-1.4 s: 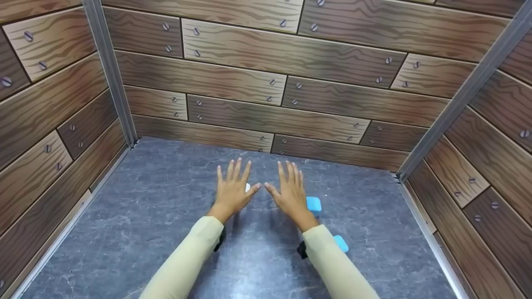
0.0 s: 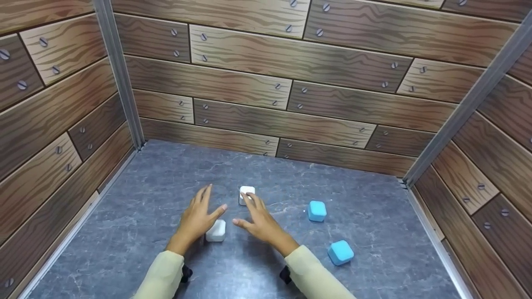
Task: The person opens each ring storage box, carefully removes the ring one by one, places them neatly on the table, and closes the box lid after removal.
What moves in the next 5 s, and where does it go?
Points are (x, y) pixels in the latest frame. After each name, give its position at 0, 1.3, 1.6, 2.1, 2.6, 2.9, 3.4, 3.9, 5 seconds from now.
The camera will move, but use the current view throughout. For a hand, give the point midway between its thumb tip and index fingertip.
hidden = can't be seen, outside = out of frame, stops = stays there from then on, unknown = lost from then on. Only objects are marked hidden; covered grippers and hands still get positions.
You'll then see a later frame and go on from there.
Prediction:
white ring box: (216, 231) (215, 230) (216, 229) (216, 229) (215, 229) (215, 230) (215, 230) (213, 231) (205, 232)
left hand: (228, 198) (221, 227) (224, 229) (222, 229) (221, 227) (221, 229) (217, 233) stops
right hand: (246, 208) (231, 227) (229, 229) (229, 230) (230, 231) (229, 230) (232, 229) (230, 232) (218, 232)

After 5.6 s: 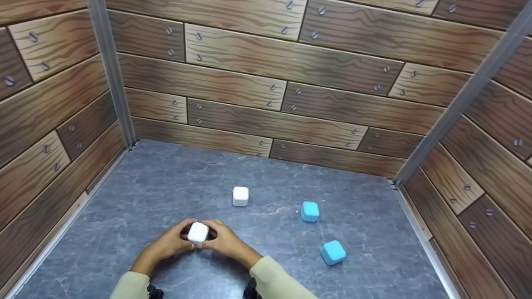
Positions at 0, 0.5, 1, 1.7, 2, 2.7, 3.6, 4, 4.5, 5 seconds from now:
right hand: (209, 235) (208, 235) (211, 233) (213, 227) (214, 222) (218, 222) (211, 236) stops

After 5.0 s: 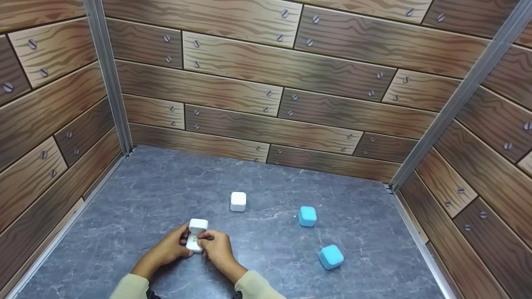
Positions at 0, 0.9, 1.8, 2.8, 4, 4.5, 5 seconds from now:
small silver ring: (195, 239) (199, 239) (195, 253) (190, 262) stops
right hand: (208, 242) (210, 240) (208, 258) (203, 263) (213, 229) (215, 223) (211, 223)

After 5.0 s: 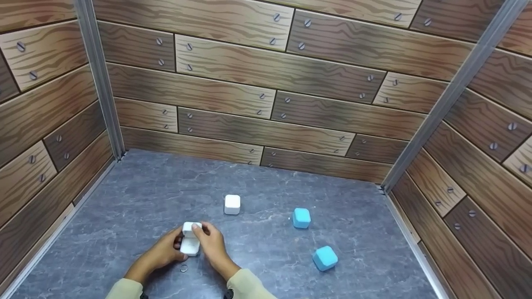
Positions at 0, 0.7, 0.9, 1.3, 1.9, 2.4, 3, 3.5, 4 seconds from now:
left hand: (197, 244) (197, 244) (197, 244) (197, 244) (199, 245) (199, 245) (202, 242) (214, 219) (233, 205)
right hand: (204, 226) (203, 229) (204, 230) (203, 235) (200, 241) (200, 242) (204, 240) (224, 219) (242, 207)

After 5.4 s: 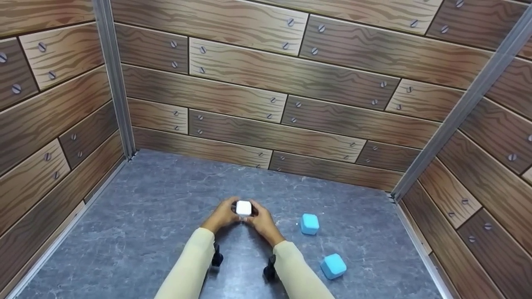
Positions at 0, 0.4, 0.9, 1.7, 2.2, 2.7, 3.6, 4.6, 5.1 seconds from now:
white ring box: (244, 210) (246, 214) (248, 221) (246, 231) (246, 238) (245, 243) stops
left hand: (249, 212) (252, 218) (252, 223) (251, 234) (250, 239) (251, 246) stops
right hand: (255, 211) (257, 216) (259, 221) (256, 231) (256, 239) (256, 246) (254, 249) (255, 243) (257, 235)

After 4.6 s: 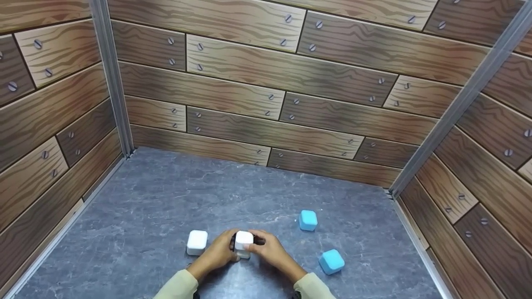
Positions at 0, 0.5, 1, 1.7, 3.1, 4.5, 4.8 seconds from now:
small silver ring: hidden (243, 247) (243, 247) (243, 247) (243, 246) (245, 254) (242, 262)
right hand: (254, 239) (256, 232) (260, 231) (257, 245) (252, 246) (254, 253) (254, 261)

